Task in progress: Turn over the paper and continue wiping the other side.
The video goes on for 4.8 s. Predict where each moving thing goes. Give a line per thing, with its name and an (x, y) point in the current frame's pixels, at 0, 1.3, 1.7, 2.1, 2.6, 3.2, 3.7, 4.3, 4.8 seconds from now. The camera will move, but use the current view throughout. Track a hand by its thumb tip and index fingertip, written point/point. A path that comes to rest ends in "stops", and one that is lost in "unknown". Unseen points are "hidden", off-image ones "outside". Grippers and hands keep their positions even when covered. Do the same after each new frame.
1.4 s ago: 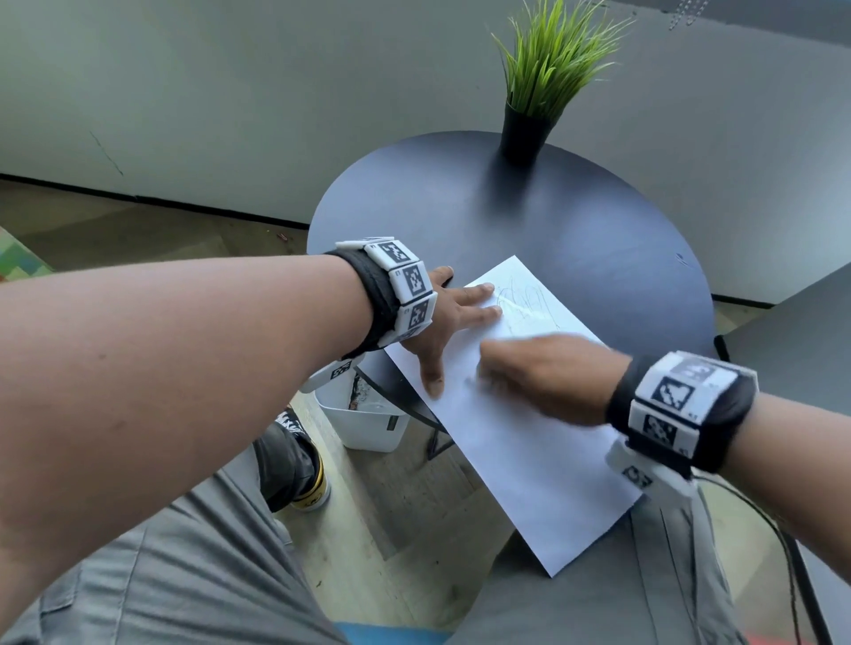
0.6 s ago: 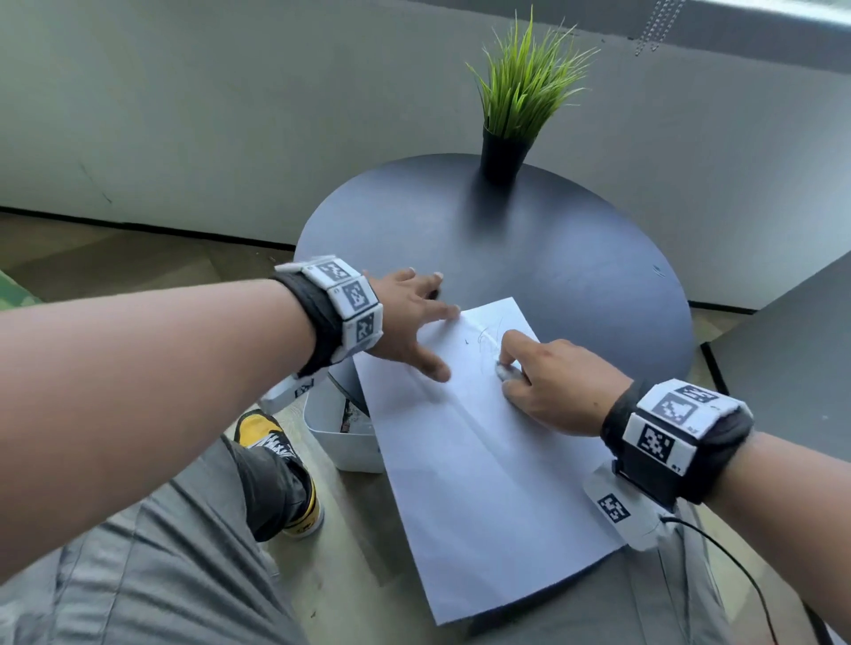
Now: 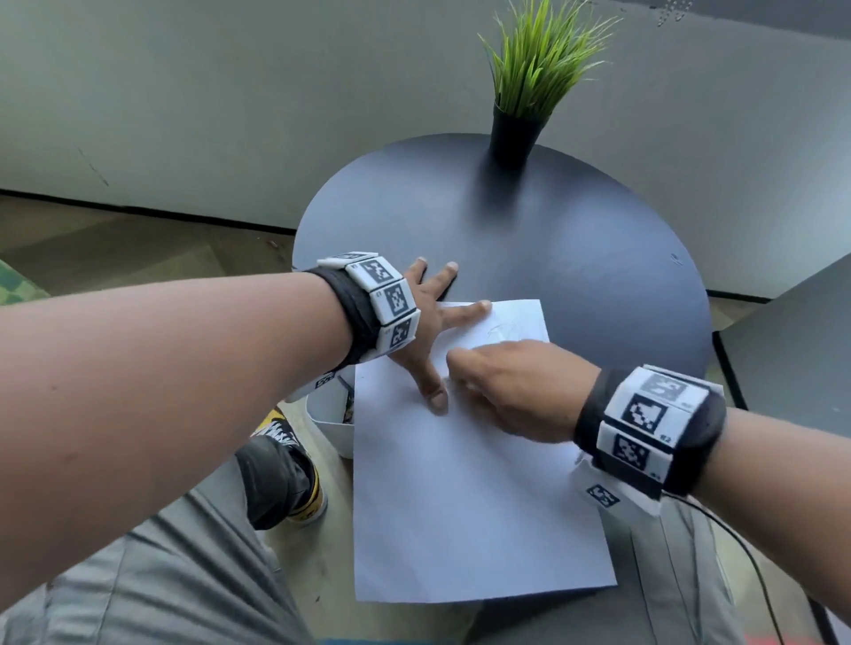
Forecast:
white sheet of paper: (468, 442) (471, 438) (477, 433) (480, 426) (477, 428) (471, 420) (470, 423) (473, 437) (473, 436)
small white eraser: hidden hidden hidden (525, 361) (524, 351) (524, 349) (512, 358) (484, 362) (497, 351)
left hand: (447, 411)/(490, 297) (448, 415)/(492, 295) (452, 415)/(492, 294) (465, 366)/(479, 291) (467, 386)/(453, 315) (475, 356)/(448, 286) (493, 409)/(465, 294) (488, 426)/(461, 308) (490, 424)/(462, 307)
right hand: (476, 395)/(471, 383) (473, 410)/(482, 394) (492, 384)/(498, 371) (522, 360)/(516, 357) (531, 345)/(521, 352) (531, 341)/(524, 352) (519, 361)/(519, 351) (494, 365)/(501, 355) (521, 316)/(532, 315)

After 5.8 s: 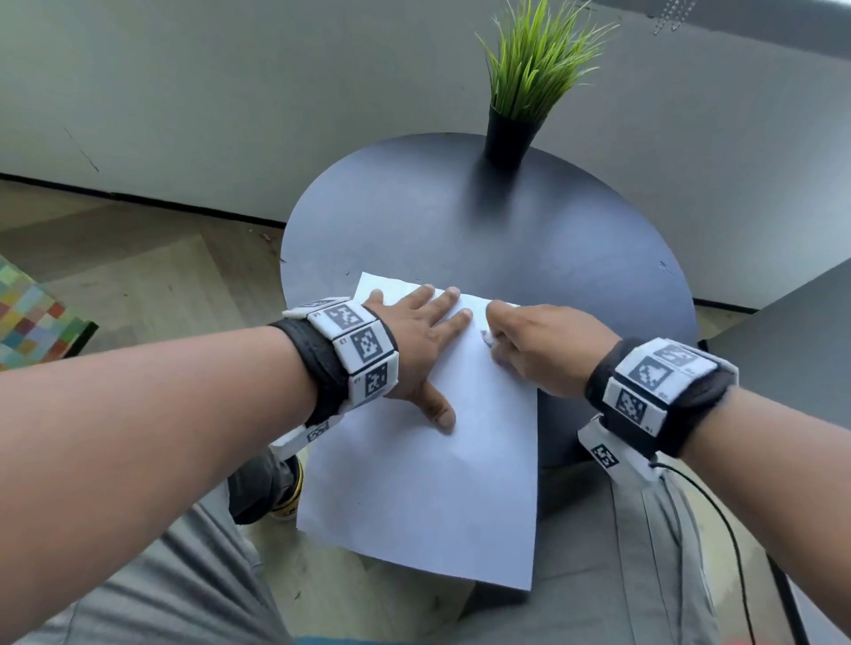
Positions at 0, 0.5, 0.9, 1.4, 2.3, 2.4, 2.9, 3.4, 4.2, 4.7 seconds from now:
small white eraser: (488, 338) (473, 355) (499, 336) (467, 387) (467, 402) (507, 353) (463, 407) (522, 334) (504, 375) (498, 404)
left hand: (455, 427)/(464, 306) (447, 427)/(466, 306) (443, 429)/(472, 309) (442, 432)/(482, 317) (442, 432)/(487, 320) (445, 431)/(487, 319) (443, 432)/(488, 319) (447, 430)/(490, 317) (488, 436)/(503, 314) (485, 437)/(501, 314)
right hand: (490, 342)/(500, 334) (483, 360)/(485, 352) (503, 340)/(519, 339) (479, 392)/(482, 387) (487, 412)/(494, 404) (511, 359)/(527, 357) (486, 414)/(493, 410) (525, 335)/(539, 337) (509, 381)/(516, 375) (510, 409)/(523, 405)

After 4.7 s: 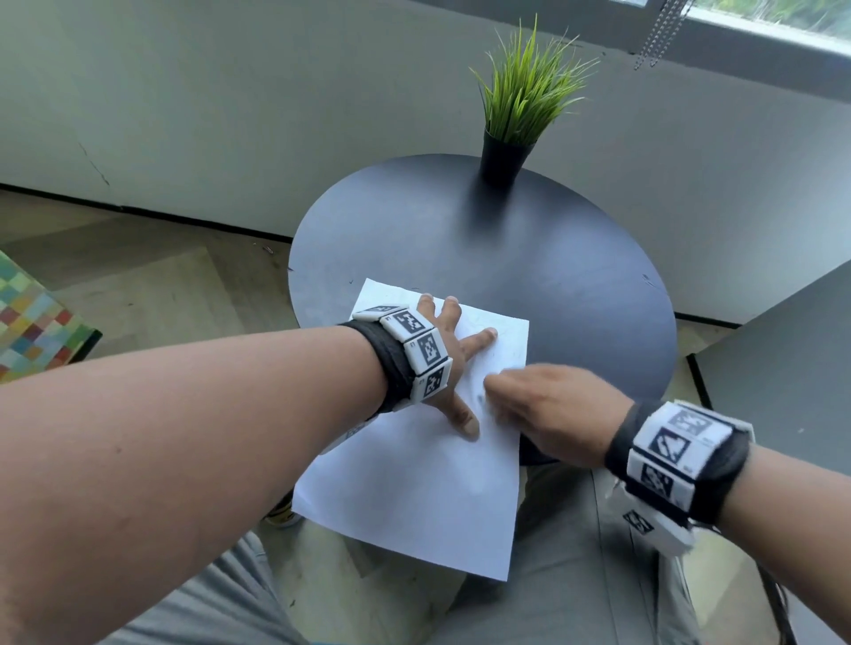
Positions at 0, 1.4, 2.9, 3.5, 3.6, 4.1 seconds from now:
white sheet of paper: (422, 423) (422, 417) (463, 455) (509, 409) (510, 403) (505, 400)
small white eraser: (491, 402) (529, 346) (483, 365) (458, 313) (441, 336) (421, 341)
left hand: (479, 434)/(494, 321) (481, 431)/(493, 318) (426, 386)/(441, 317) (427, 369)/(437, 299) (430, 374)/(435, 298) (433, 381)/(427, 289)
right hand: (502, 408)/(513, 402) (525, 347)/(544, 350) (480, 364)/(484, 362) (458, 311)/(465, 309) (442, 330)/(453, 328) (424, 342)/(427, 325)

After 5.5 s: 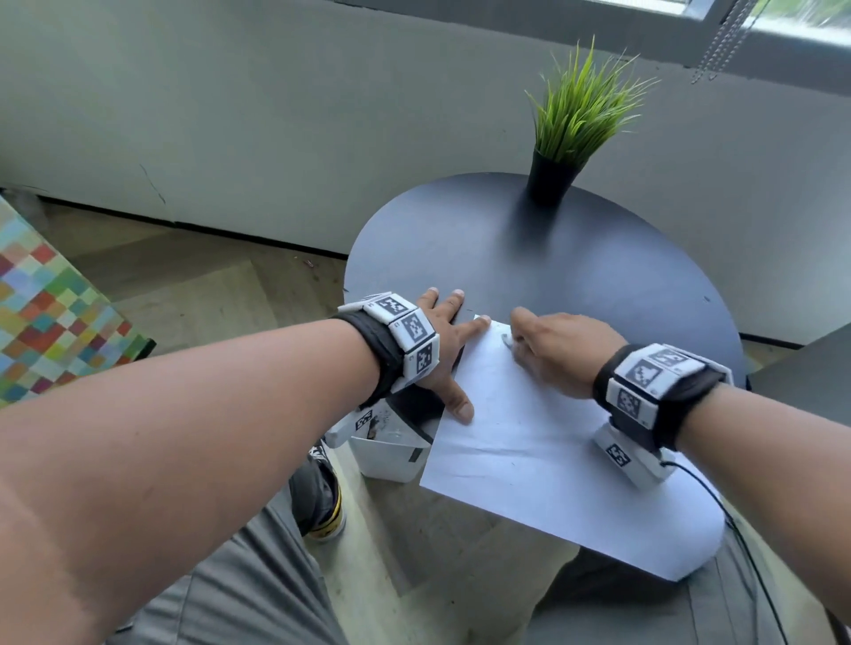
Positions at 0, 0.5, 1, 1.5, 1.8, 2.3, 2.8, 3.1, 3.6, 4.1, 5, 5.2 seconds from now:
small white eraser: (508, 340) (476, 389) (502, 332) (480, 349) (475, 385) (516, 363) (489, 342) (504, 332) hidden hidden hidden (514, 341)
right hand: (511, 341)/(529, 340) (489, 392)/(494, 386) (507, 331)/(514, 326) (490, 349)/(493, 334) (478, 391)/(492, 382) (518, 362)/(537, 362) (493, 346)/(499, 332) (505, 330)/(520, 329) (487, 386)/(497, 384) (488, 341)/(495, 340) (506, 399)/(515, 395) (522, 348)/(536, 346)

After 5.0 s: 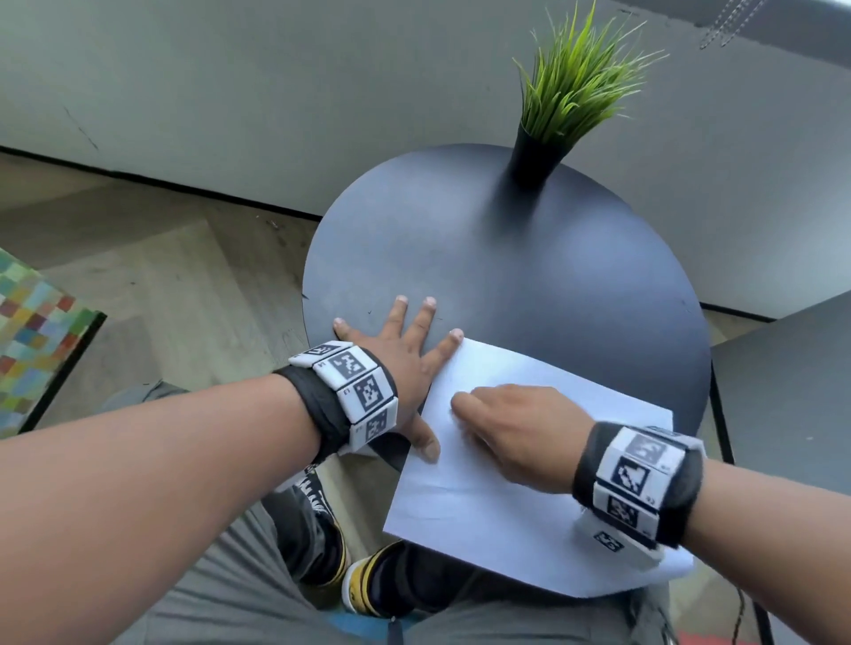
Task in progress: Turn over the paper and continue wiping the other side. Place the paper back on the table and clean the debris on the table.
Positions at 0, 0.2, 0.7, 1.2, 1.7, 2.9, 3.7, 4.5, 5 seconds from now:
white sheet of paper: (547, 465) (546, 465) (544, 462) (542, 460) (542, 460) (543, 419) (539, 415) (520, 399) (438, 394)
small white eraser: hidden (484, 361) (451, 387) (452, 394) (485, 367) (493, 367) hidden (642, 359) (644, 357)
left hand: (439, 458)/(455, 328) (439, 458)/(455, 328) (442, 459)/(455, 328) (444, 460)/(454, 327) (444, 458)/(454, 326) (450, 443)/(464, 322) (446, 445)/(460, 322) (390, 404)/(342, 408) (382, 401)/(363, 432)
right hand: (473, 427)/(482, 425) (492, 369)/(507, 368) (458, 390)/(456, 373) (455, 387)/(464, 382) (487, 365)/(507, 368) (495, 370)/(512, 370) (489, 482)/(488, 476) (636, 371)/(636, 358) (507, 465)/(510, 428)

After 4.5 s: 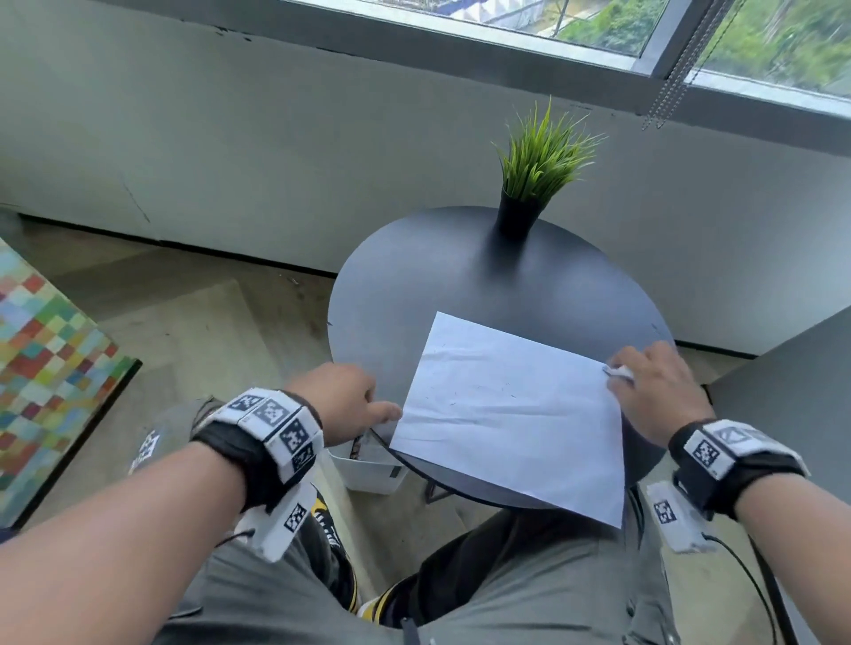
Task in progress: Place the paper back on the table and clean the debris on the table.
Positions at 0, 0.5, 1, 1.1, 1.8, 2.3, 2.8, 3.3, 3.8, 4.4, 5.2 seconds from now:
white sheet of paper: (516, 414) (442, 407) (517, 292) (521, 269) (505, 308) (540, 297) (528, 275) stops
left hand: (401, 407)/(360, 414) (395, 404)/(378, 433) (429, 279)/(446, 277) (432, 259)/(450, 256) (424, 318)/(426, 323) (432, 356)/(475, 302) (449, 304)/(462, 289) (444, 322)/(414, 283) (447, 366)/(442, 367) (427, 362)/(419, 333) (480, 431)/(470, 381)
right hand: (613, 381)/(613, 372) (502, 459)/(505, 431) (599, 304)/(607, 276) (614, 276)/(606, 277) (575, 334)/(558, 337) (553, 343)/(551, 339) (516, 352)/(529, 327) (472, 401)/(475, 359) (454, 345)/(455, 338) (436, 435)/(427, 390) (480, 433)/(482, 386)

